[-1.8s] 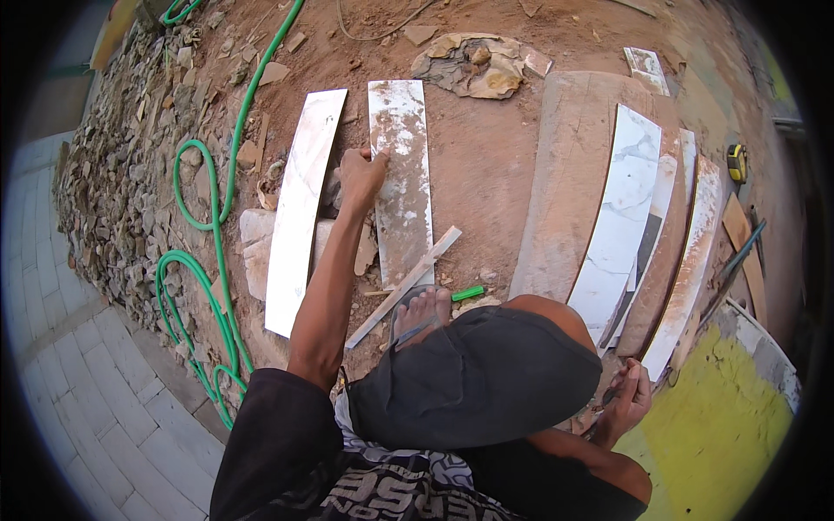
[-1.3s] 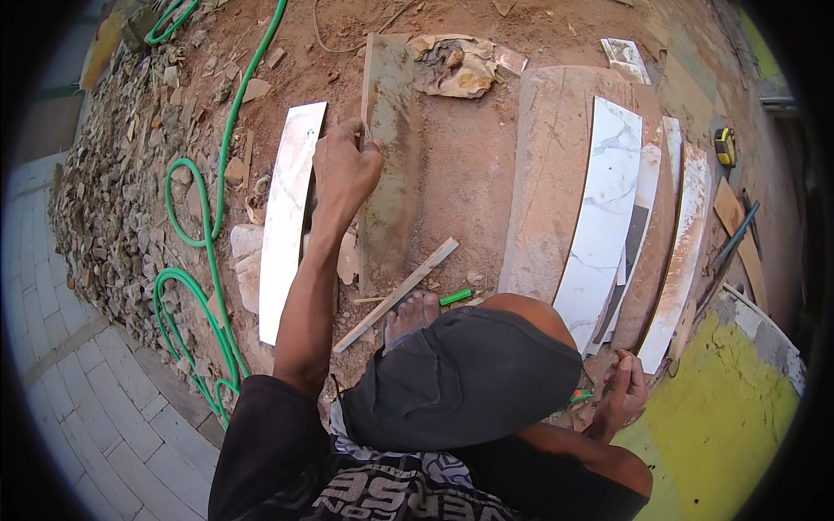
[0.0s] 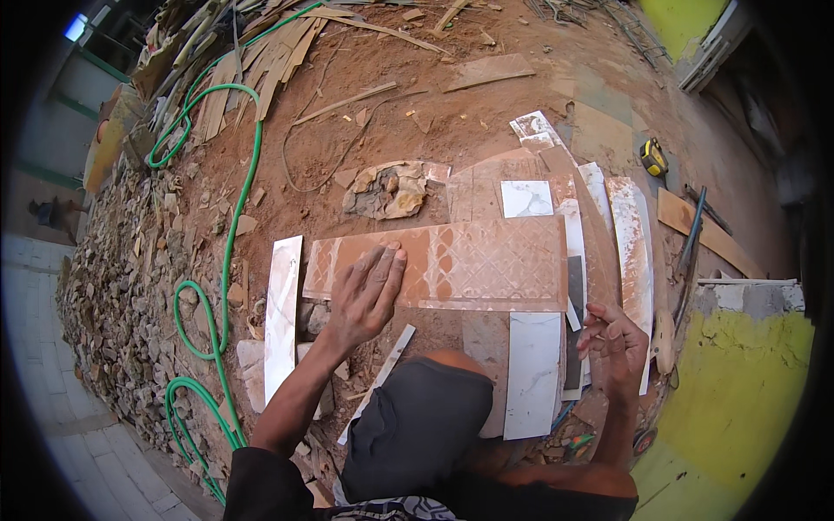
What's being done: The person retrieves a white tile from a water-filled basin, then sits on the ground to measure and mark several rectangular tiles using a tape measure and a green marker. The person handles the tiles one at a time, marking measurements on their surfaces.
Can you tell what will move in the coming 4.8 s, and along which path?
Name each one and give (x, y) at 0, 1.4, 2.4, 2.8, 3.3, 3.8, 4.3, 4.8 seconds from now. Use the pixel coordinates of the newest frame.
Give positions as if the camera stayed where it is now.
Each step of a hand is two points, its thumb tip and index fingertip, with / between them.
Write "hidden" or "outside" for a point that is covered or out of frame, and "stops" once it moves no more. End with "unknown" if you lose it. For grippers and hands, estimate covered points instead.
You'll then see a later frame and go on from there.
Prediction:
short dirty white marble tile: (437, 264) (365, 251) (339, 313) (336, 313) (322, 305) (335, 303) (312, 292) (317, 290)
left hand: (381, 283)/(401, 251) (370, 237)/(365, 240) (320, 319)/(317, 310) (317, 306)/(323, 310) (298, 294)/(301, 298) (309, 300)/(317, 303) (313, 288)/(331, 282) (315, 290)/(345, 283)
right hand: (617, 326)/(596, 313) (608, 354)/(603, 345) (610, 359)/(606, 351) (610, 357)/(605, 350) (604, 353)/(600, 346) (599, 365)/(598, 359) (609, 409)/(614, 401) (596, 427)/(598, 418)

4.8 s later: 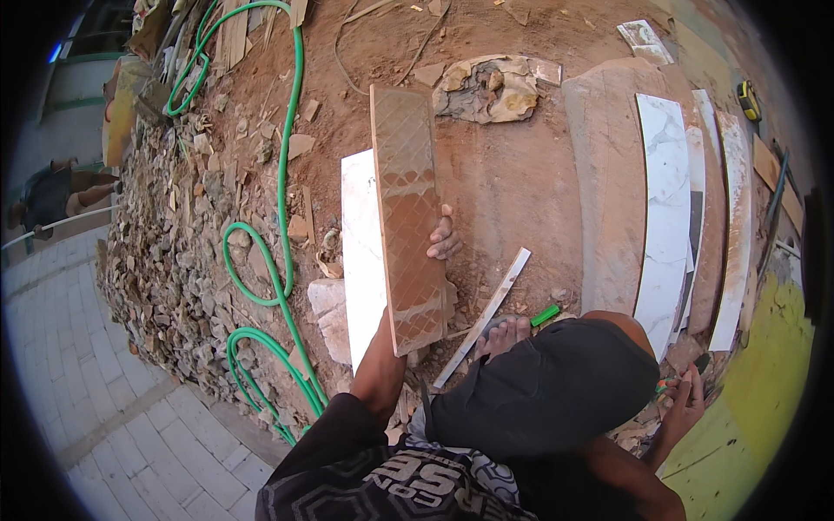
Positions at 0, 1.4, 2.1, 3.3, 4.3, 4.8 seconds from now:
short dirty white marble tile: (409, 219) (426, 201) (412, 184) (567, 247) stops
long white tile with rust-brown stains: (738, 224) (742, 220) (747, 236) (756, 266) stops
long tile with plain brown backing: hidden (751, 208) (751, 208) (751, 208) (742, 187) (773, 185)
left hand: (405, 219)/(445, 207) (413, 204)/(401, 210) (402, 204)/(389, 209) (711, 364)/(727, 333) (695, 337)/(707, 305) (683, 332)/(699, 303)
right hand: (689, 376)/(689, 365) (705, 300)/(734, 293) (698, 299)/(723, 292) (725, 263)/(740, 260) (732, 213)/(740, 219) (768, 214)/(770, 227)

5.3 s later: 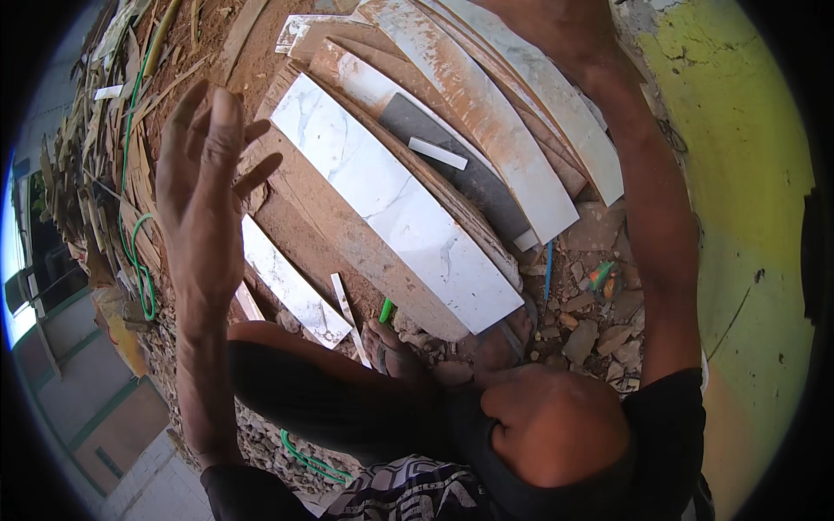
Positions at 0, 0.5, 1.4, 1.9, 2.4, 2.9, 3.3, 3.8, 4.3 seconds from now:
long tile with plain brown backing: (461, 6) (354, 121) (400, 225) (400, 229) (405, 222) (384, 212) stops
left hand: (219, 102)/(213, 85) (277, 59)/(257, 35) (369, 141)/(321, 168) (371, 143)/(317, 166) (373, 138)/(343, 162) (370, 146)/(308, 175) stops
right hand: outside (466, 168)/(486, 147) (513, 326)/(518, 319) (508, 325)/(509, 324) (508, 320)/(507, 321) (512, 322)/(511, 324) stops

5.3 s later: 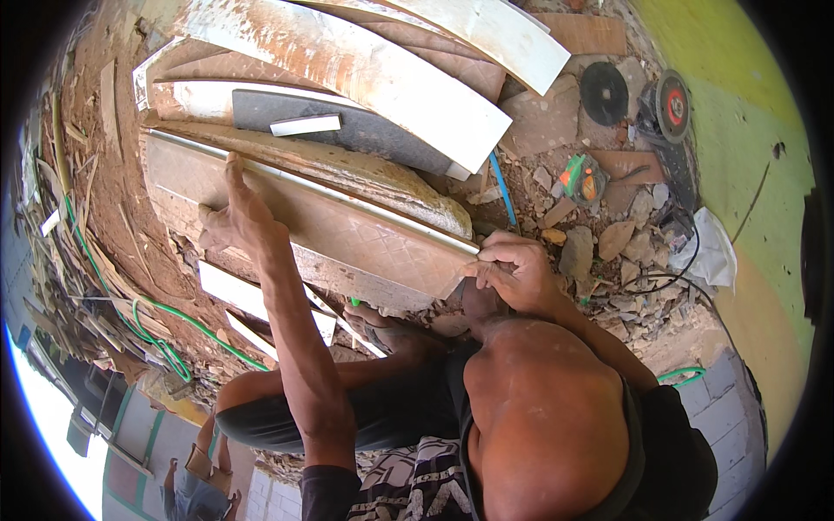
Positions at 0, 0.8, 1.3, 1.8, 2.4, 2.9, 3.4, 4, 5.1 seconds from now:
long tile with plain brown backing: (305, 216) (291, 212) (291, 213) (305, 214) (295, 204) (291, 205) (301, 208) (303, 209) hidden
left hand: (238, 158)/(211, 202) (243, 154)/(216, 207) (241, 156)/(216, 204) (337, 210)/(210, 191) (410, 260)/(295, 191) (412, 260)/(293, 192) (407, 258)/(287, 193) (401, 258)/(289, 191) unknown
right hand: (473, 267)/(469, 268) (483, 264)/(484, 265) (483, 265)/(483, 265) (471, 266)/(475, 267) (508, 259)/(495, 242) (503, 253)/(493, 243) (494, 257)/(489, 248) stops

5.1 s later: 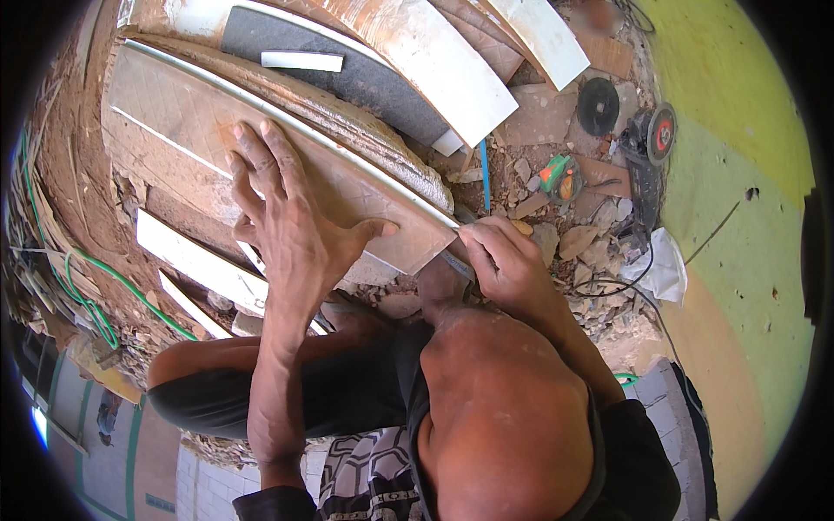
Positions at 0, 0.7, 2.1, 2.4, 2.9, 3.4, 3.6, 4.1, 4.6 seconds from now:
right hand: (469, 241)/(468, 231) (470, 243)/(468, 234) (478, 250)/(476, 241) (467, 243)/(468, 235) (455, 234)/(455, 227) (445, 231)/(443, 224) (461, 235)/(458, 225) (461, 239)/(461, 233) (444, 226)/(444, 220)

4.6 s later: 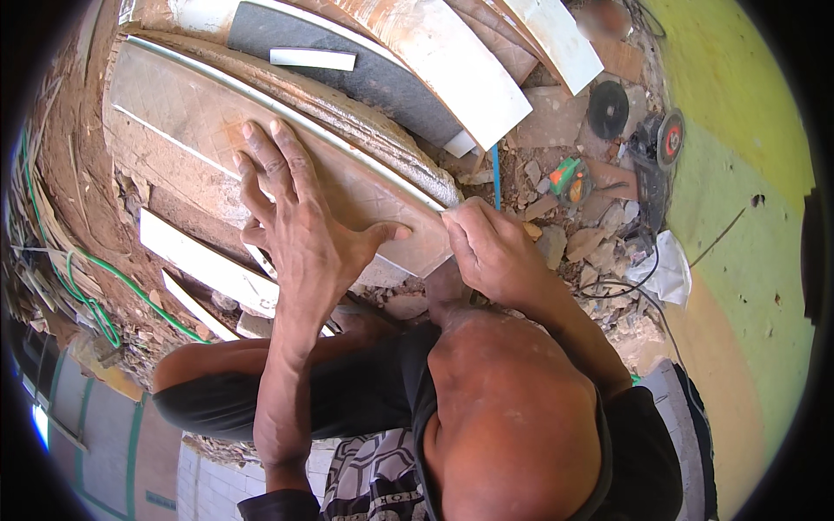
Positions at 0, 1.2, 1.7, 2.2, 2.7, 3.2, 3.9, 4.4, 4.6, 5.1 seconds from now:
long tile with plain brown backing: hidden (282, 152) (280, 153) (277, 152) (273, 149) (274, 149) (264, 150) (258, 147) (258, 147) (253, 136)
right hand: (455, 229)/(456, 223) (430, 211)/(432, 203) (413, 206)/(417, 194) (378, 175)/(372, 160) (361, 170)/(358, 150) (374, 167)/(367, 153) (348, 141)/(345, 136) (338, 148)/(327, 147) (360, 152)/(350, 141) (183, 30)/(189, 25)

